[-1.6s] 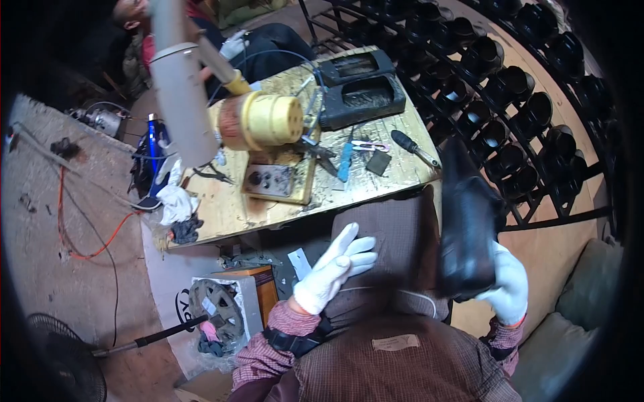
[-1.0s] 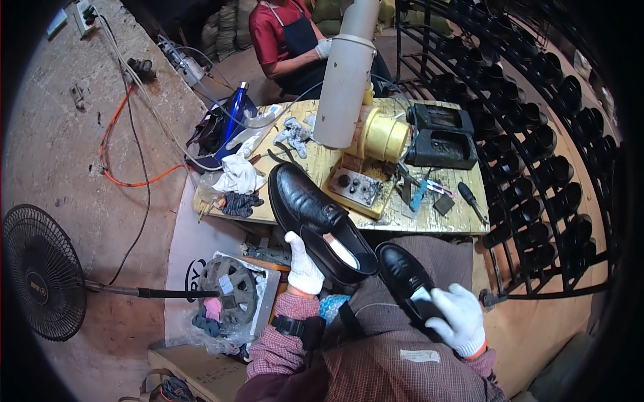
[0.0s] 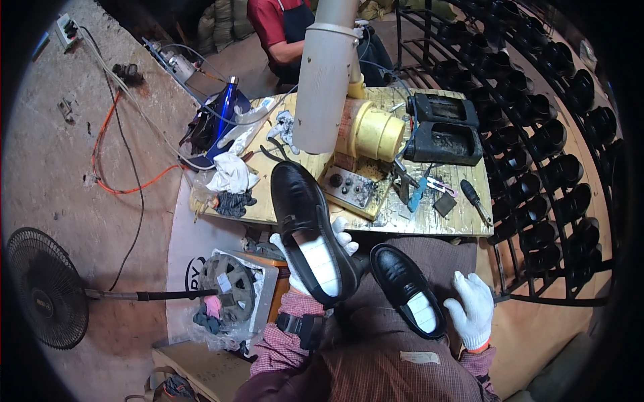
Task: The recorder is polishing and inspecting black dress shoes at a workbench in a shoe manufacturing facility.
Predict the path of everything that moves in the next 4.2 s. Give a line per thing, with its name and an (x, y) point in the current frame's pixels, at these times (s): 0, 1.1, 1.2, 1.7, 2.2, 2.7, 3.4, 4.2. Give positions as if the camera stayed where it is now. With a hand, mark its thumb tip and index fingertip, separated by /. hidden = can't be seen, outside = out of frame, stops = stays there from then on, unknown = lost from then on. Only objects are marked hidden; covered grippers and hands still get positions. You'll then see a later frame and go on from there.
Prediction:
black leather loafer: (310, 231) (327, 257) (329, 257) (325, 205) (280, 168) (343, 244) (408, 259) (408, 259)
black leather loafer: (406, 289) (407, 288) (407, 288) (407, 290) (408, 288) (439, 286) (353, 251) (324, 191)
left hand: (287, 233)/(328, 216) (283, 256)/(342, 247) (282, 256)/(343, 246) (285, 197)/(323, 194) (235, 166)/(265, 150) (291, 234)/(335, 229) (323, 258)/(371, 249) (292, 190)/(331, 183)
right hand: (447, 305)/(459, 277) (433, 311)/(447, 272) (431, 313)/(443, 274) (426, 313)/(435, 279) (430, 312)/(434, 280) (461, 310)/(459, 284) (399, 301)/(402, 260) (460, 290)/(466, 263)

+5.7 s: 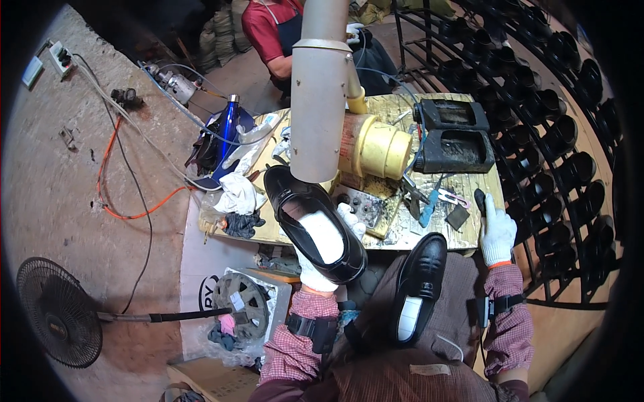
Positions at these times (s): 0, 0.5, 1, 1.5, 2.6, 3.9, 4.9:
black leather loafer: (313, 223) (278, 197) (266, 199) (281, 198) (398, 333) (403, 326) (388, 314)
black-handled hand tool: (481, 204) (525, 232) (517, 261) (504, 266) (474, 287) (478, 281) (462, 214)
left hand: (296, 222)/(329, 203) (252, 199)/(275, 170) (233, 210)/(256, 176) (255, 201)/(282, 181) (389, 353)/(407, 302) (392, 344)/(410, 300) (382, 329)/(375, 281)
right hand: (489, 219)/(492, 193) (524, 254)/(536, 228) (513, 285)/(527, 257) (505, 290)/(516, 261) (478, 300)/(470, 277) (478, 286)/(468, 261) (424, 281)/(423, 256)

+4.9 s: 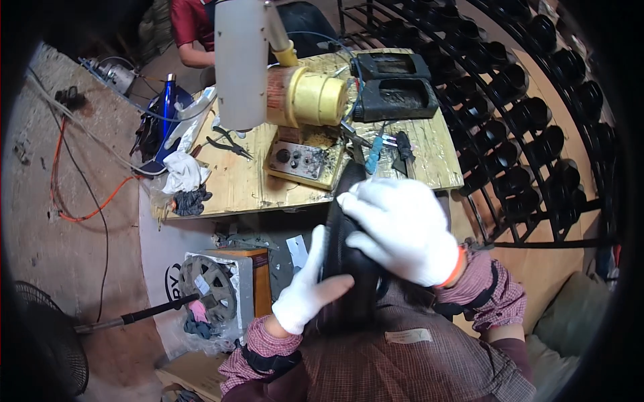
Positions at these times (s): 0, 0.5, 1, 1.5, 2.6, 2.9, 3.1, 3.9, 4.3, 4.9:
black leather loafer: (372, 215) (372, 215) (372, 215) (372, 215) (425, 177) (479, 186) (496, 242) hidden hidden hidden
black leather loafer: (348, 261) (364, 264) (304, 226) (327, 229) (375, 198) (433, 203) (460, 241) hidden hidden hidden
left hand: (346, 279)/(329, 231) (360, 289)/(346, 233) (299, 235)/(276, 206) (321, 253)/(313, 218) (372, 211)/(354, 187) (392, 207)/(382, 182) (374, 181)/(357, 164) (381, 188)/(354, 175) (382, 195)/(358, 182) (388, 203)/(382, 187)
right hand: (378, 220)/(371, 193) (384, 244)/(383, 219) (422, 249)/(410, 219) (377, 319)/(366, 268) (387, 235)/(403, 226) (445, 235)/(447, 236) (463, 258)/(463, 263) (481, 246)/(489, 242) (463, 238)/(469, 237) (476, 257)/(477, 245)

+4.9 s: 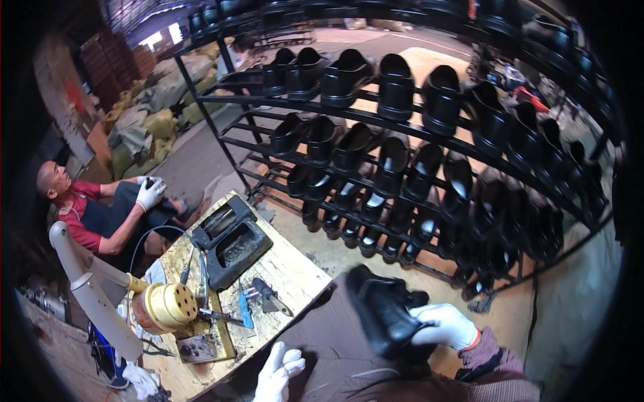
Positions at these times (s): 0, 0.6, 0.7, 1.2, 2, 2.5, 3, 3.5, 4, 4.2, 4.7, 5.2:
black leather loafer: (380, 314) outside outside (173, 398) (184, 400) outside outside outside outside outside outside outside
black leather loafer: (408, 299) (309, 393) (303, 400) outside (306, 400) (306, 400) (306, 400) (304, 399) outside outside outside outside
black-handled hand tool: (268, 294) (268, 294) (268, 294) (268, 294) (268, 294) (268, 294) (268, 294) (268, 294) (268, 294) (268, 294) (268, 290) outside
left hand: (290, 359)/(281, 343) outside/(223, 400) outside/(206, 396) outside/(180, 367) outside/(186, 376) outside/(262, 400) outside outside/(210, 391) (262, 400)/(308, 383) outside/(261, 399) outside outside
right hand: (412, 341)/(408, 328) outside outside outside/(336, 394) (342, 399)/(330, 380) outside (291, 303)/(278, 289) (356, 381)/(344, 363) (354, 384)/(340, 366) (360, 378)/(347, 360) (291, 305)/(277, 278) outside/(268, 398)

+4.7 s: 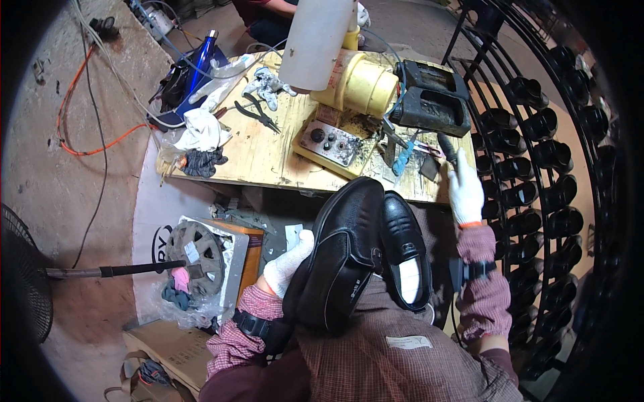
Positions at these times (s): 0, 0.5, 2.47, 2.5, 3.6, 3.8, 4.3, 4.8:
black leather loafer: (337, 253) (362, 271) (359, 254) (356, 251) (406, 224) stops
black leather loafer: (406, 249) (406, 249) (406, 249) (406, 249) (364, 217) (312, 197) (300, 144) (289, 181)
black-handled hand tool: (448, 150) (413, 223) (441, 162) (448, 154) (442, 167) stops
left hand: (311, 234)/(333, 231) (331, 254)/(359, 255) (316, 247)/(348, 251) (313, 245)/(346, 249) (328, 239)/(360, 215) (273, 203)/(336, 199) (268, 147)/(316, 142) (256, 181)/(311, 172)
right hand: (446, 175)/(458, 150) (420, 257)/(420, 218) (448, 191)/(452, 162) (454, 180)/(459, 153) (397, 260)/(407, 213) (397, 264)/(403, 219) (438, 265)/(448, 236) (450, 193)/(463, 166)

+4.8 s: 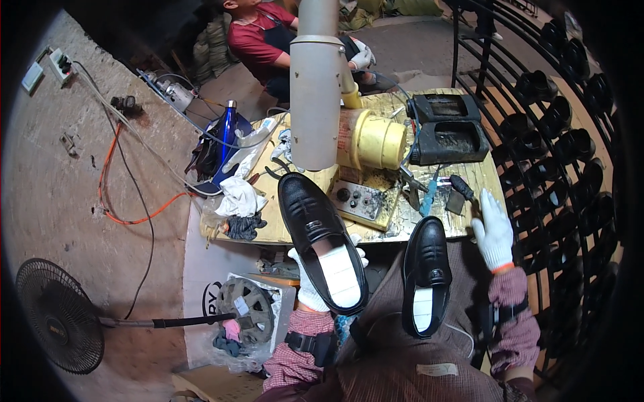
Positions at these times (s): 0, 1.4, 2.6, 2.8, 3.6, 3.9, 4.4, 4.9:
black leather loafer: (426, 275) (430, 272) (494, 240) (506, 238) (546, 323) (546, 310) (548, 273) hidden
black leather loafer: (321, 241) (279, 215) (420, 261) (438, 256) (519, 309) (524, 299) (529, 275) hidden
left hand: (292, 244)/(342, 229) (252, 226)/(286, 191) (427, 254)/(438, 254) (459, 259)/(466, 258) (396, 243)/(411, 258) (399, 241)/(413, 256) (402, 248)/(415, 264) (416, 251)/(429, 271)
right hand: (478, 221)/(487, 191) (433, 344)/(423, 319) (432, 357)/(426, 336) (433, 351)/(433, 326) (505, 320)/(508, 327) (505, 314)/(509, 318) (523, 284)/(531, 282) (505, 269)/(511, 268)

